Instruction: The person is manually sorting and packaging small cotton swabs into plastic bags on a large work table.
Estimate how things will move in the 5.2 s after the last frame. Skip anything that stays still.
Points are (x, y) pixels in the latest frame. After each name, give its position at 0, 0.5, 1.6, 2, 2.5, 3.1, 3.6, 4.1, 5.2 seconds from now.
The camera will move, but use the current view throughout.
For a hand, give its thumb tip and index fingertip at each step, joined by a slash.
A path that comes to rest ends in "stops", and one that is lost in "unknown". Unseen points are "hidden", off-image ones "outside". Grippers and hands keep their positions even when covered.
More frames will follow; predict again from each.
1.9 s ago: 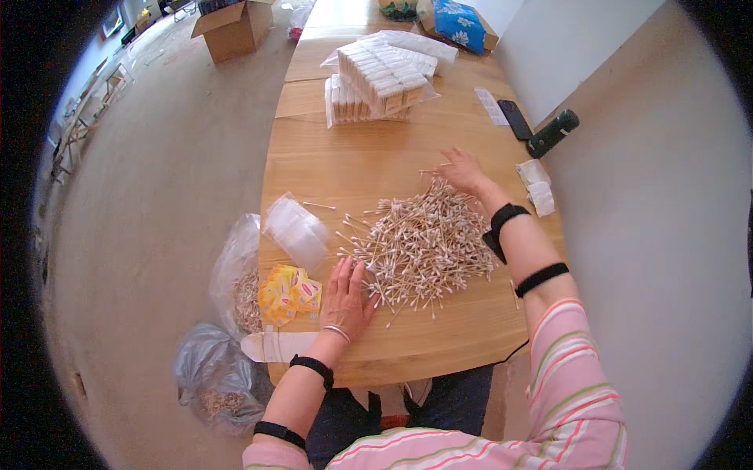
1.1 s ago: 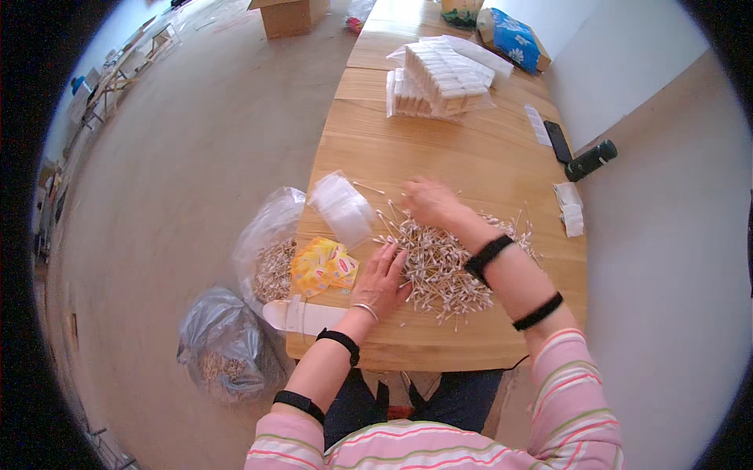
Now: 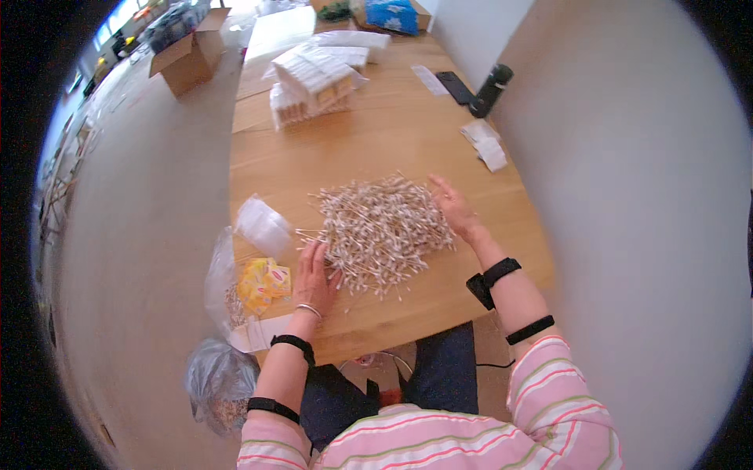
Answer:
small clear plastic bag: hidden hidden (262, 228) (291, 284) (245, 320) (224, 340) (237, 346) (243, 340) (221, 338)
left hand: (338, 273)/(325, 245) (347, 276)/(344, 246) (334, 315)/(322, 291) (313, 300)/(285, 282) (241, 312)/(247, 314) (221, 333)/(224, 334) (239, 341)/(242, 339) (236, 336)/(236, 334) (228, 347)/(236, 347)
right hand: (434, 198)/(433, 187) (424, 256)/(438, 234) (305, 217)/(305, 215) (321, 269)/(324, 268) (279, 333)/(275, 325) (245, 324)/(249, 327) (240, 337)/(248, 339) (254, 329)/(264, 327) (234, 321)/(238, 318)

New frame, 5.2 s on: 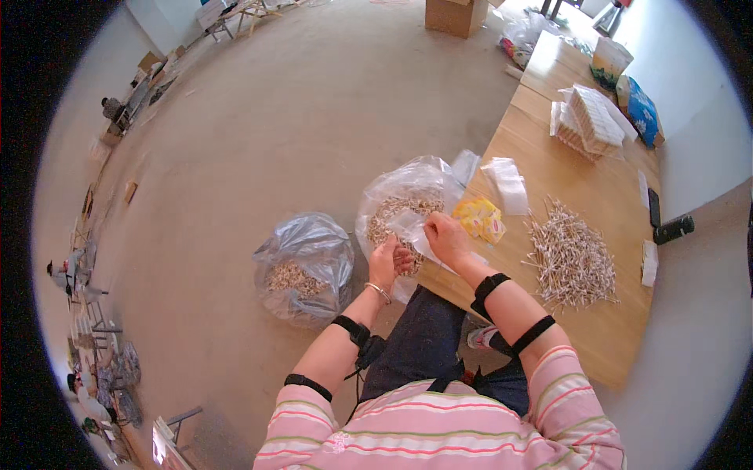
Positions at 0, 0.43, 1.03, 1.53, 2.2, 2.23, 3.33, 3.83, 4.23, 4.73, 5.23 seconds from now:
small clear plastic bag: (408, 228) (393, 231) (401, 232) (406, 238) (409, 238) (408, 238) (415, 243) (427, 245) stops
small bunch of cotton swabs: hidden hidden hidden hidden hidden hidden hidden hidden hidden (526, 272) (527, 288)
left hand: (394, 239)/(395, 245) (400, 241)/(403, 249) (409, 240)/(410, 247) (416, 245)/(415, 250) (425, 248)/(423, 257) (425, 248)/(422, 257) (416, 249)/(397, 231) (480, 282)/(492, 257) (504, 292)/(516, 277) (510, 278)/(513, 272) (504, 294)/(508, 286)
right hand: (426, 226)/(429, 227) (418, 234)/(421, 234) (423, 231)/(426, 232) (429, 238)/(431, 236) (432, 233)/(433, 230) (432, 232)/(433, 230) (479, 270)/(479, 258) (542, 303)/(559, 285) (539, 293)/(550, 276) (533, 277)/(538, 265) (539, 295)/(546, 285)

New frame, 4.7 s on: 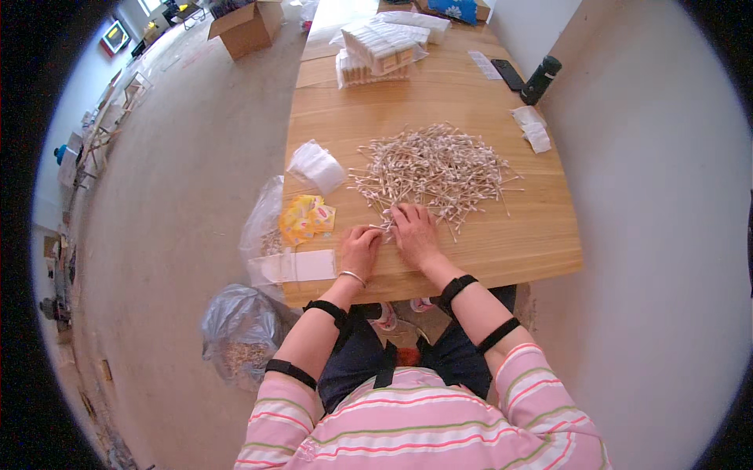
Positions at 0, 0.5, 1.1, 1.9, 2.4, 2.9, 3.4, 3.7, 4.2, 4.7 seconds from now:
small bunch of cotton swabs: (386, 226) (396, 239) (401, 242) (386, 247) (398, 246) (391, 252) (377, 249) (389, 249) stops
left hand: (381, 240)/(379, 232) (381, 258)/(379, 249) (387, 244)/(386, 233) (382, 255)/(382, 246) (382, 251)/(382, 243) (381, 255)/(382, 250) (377, 245)/(362, 227) (377, 220)/(365, 210) (370, 241)/(366, 232) (376, 252)/(372, 241)
right hand: (399, 225)/(397, 210) (419, 237)/(419, 223) (416, 249)/(417, 237) (391, 233)/(393, 228) (413, 256)/(415, 244) (412, 224)/(412, 220) (392, 242)/(387, 236) (424, 245)/(423, 236) (424, 235)/(421, 229) (405, 233)/(404, 227)

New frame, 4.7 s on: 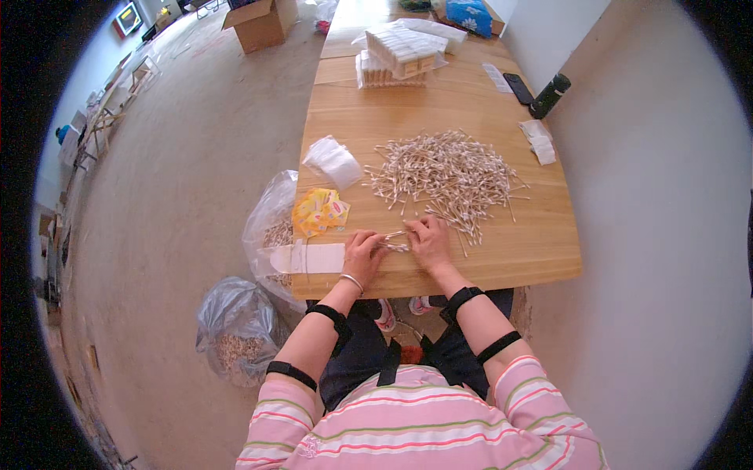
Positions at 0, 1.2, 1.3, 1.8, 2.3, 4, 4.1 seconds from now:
left hand: (385, 249)/(382, 238) (387, 255)/(387, 243) (388, 256)/(383, 233) (392, 262)/(390, 235) (401, 263)/(392, 230) (351, 242)/(351, 228) (351, 242)/(351, 227)
right hand: (414, 232)/(413, 227) (411, 238)/(407, 229) (407, 241)/(401, 230) (408, 235)/(411, 219) (419, 211)/(424, 208) (395, 240)/(405, 217) (394, 240)/(403, 218)

